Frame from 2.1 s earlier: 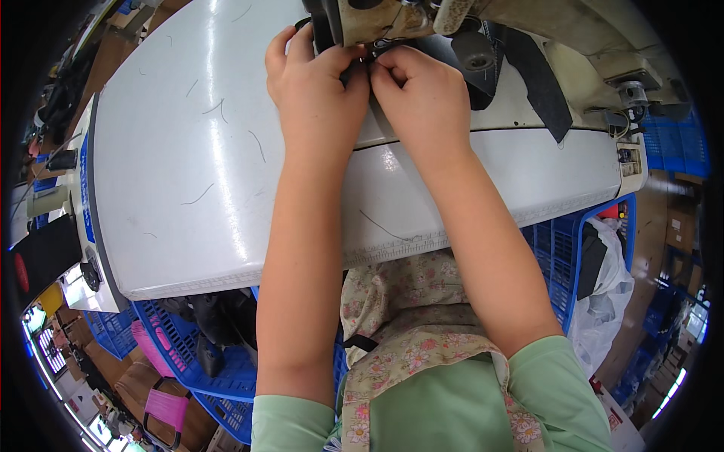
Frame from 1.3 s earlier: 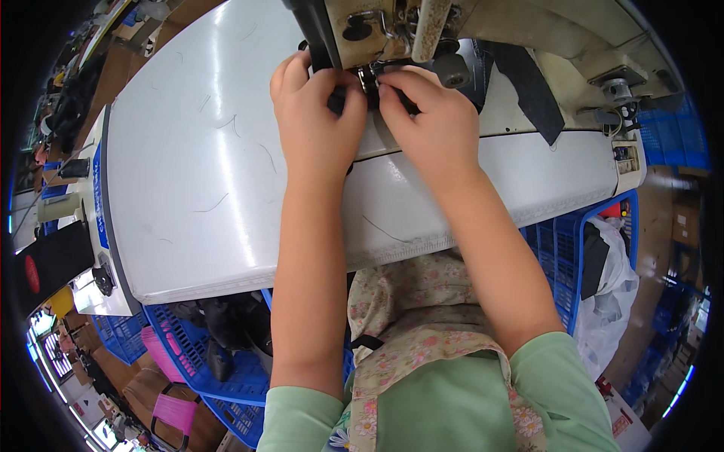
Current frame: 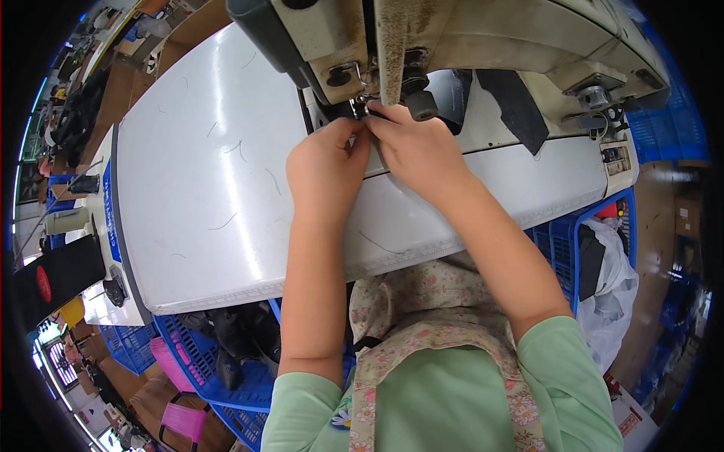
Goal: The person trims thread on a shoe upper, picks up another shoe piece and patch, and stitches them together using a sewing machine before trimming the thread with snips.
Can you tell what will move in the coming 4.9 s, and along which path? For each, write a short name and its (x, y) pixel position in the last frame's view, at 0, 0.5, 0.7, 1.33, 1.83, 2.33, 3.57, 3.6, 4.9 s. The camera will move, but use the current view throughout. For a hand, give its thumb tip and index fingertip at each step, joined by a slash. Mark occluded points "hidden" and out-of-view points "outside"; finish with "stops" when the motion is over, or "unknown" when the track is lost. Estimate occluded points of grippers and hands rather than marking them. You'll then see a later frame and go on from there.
black shoe upper: (428, 95) (428, 96) (422, 97) (419, 94) (415, 83) (415, 87) (418, 92) stops
left hand: (363, 135)/(358, 137) (342, 114)/(336, 121) (328, 104)/(326, 114) (330, 137)/(333, 111) (334, 121)/(333, 115) (345, 151)/(342, 142) (352, 157)/(352, 127) stops
right hand: (386, 139)/(381, 134) (380, 137)/(367, 128) (375, 137)/(359, 127) (374, 135)/(362, 126) (401, 125)/(390, 107) (422, 140)/(389, 113) (417, 142)/(402, 119) (416, 140)/(402, 118) (421, 147)/(396, 121)

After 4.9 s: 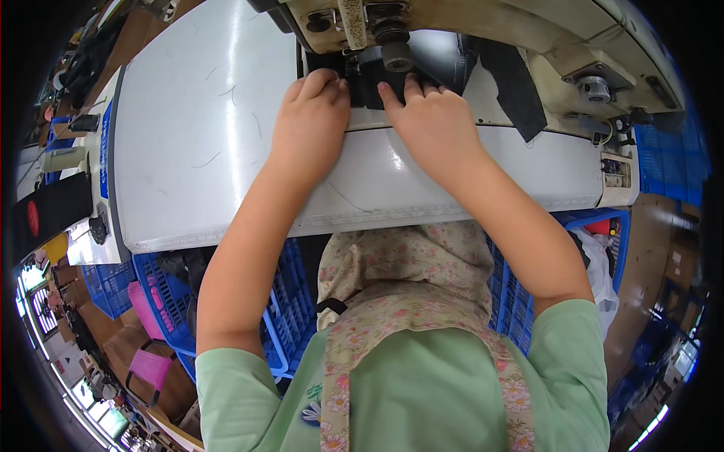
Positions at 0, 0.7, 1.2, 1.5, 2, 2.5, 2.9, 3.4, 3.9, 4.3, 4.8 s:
left hand: (335, 108)/(347, 81) (332, 108)/(343, 79) (334, 107)/(344, 81) (332, 109)/(344, 84) (331, 117)/(347, 95) (326, 111)/(343, 88) (327, 107)/(345, 85) (330, 97)/(341, 80) (328, 94)/(340, 78) (325, 80)/(338, 65) (321, 75)/(335, 60)
right hand: (410, 113)/(388, 85) (407, 112)/(386, 83) (407, 112)/(385, 83) (406, 114)/(386, 85) (406, 121)/(383, 96) (404, 118)/(379, 92) (399, 111)/(377, 86) (400, 110)/(377, 85) (399, 110)/(380, 86) (404, 100)/(375, 74) (395, 97)/(379, 74)

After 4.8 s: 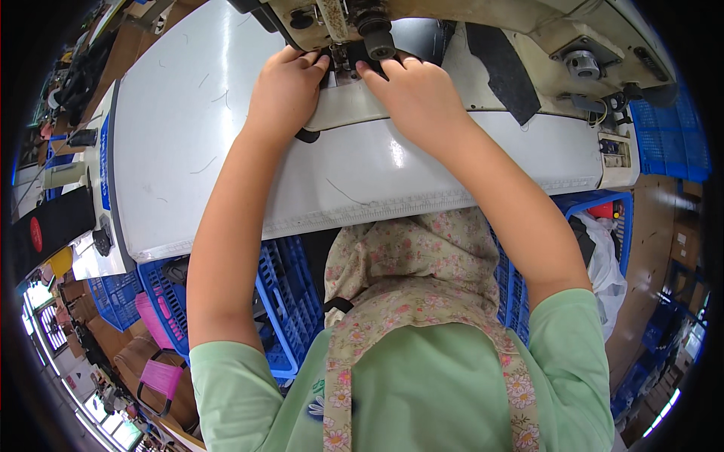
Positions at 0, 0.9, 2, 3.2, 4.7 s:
black shoe upper: (407, 41) (404, 40) (400, 37) (393, 35) (214, 64)
left hand: (312, 74)/(326, 58) (310, 74)/(326, 57) (309, 74)/(326, 57) (302, 65)/(307, 55) (241, 114)/(239, 107)
right hand: (387, 91)/(370, 69) (382, 90)/(368, 68) (385, 89)/(364, 66) (401, 81)/(387, 60) (613, 149)/(613, 141)

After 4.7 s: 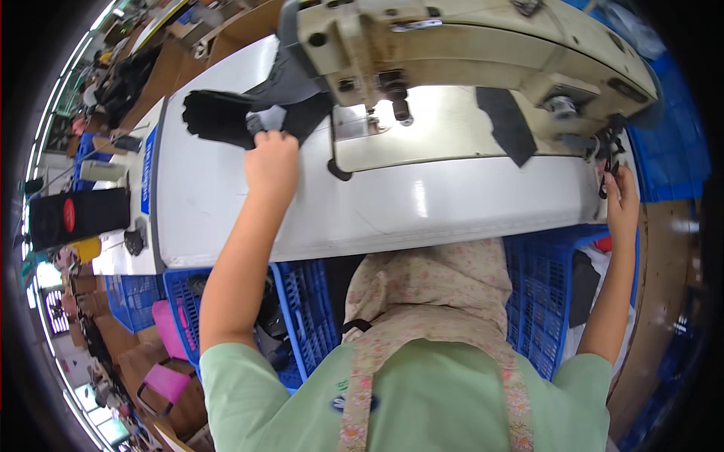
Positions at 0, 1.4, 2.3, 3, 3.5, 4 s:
black shoe upper: (262, 104) (262, 115) (257, 113) (266, 107) (232, 180) (224, 183)
black thread snips: (609, 169) (309, 140) (302, 141) (384, 199) (348, 193) (299, 195)
left hand: (283, 151)/(282, 144) (291, 162)/(287, 148) (286, 164)/(280, 145) (279, 142)/(283, 115) (239, 237)/(255, 197) (240, 241)/(255, 198)
right hand: (606, 175)/(606, 168) (314, 147)/(311, 130) (308, 148)/(302, 138) (386, 211)/(376, 184) (351, 205)/(335, 175) (315, 202)/(288, 179)

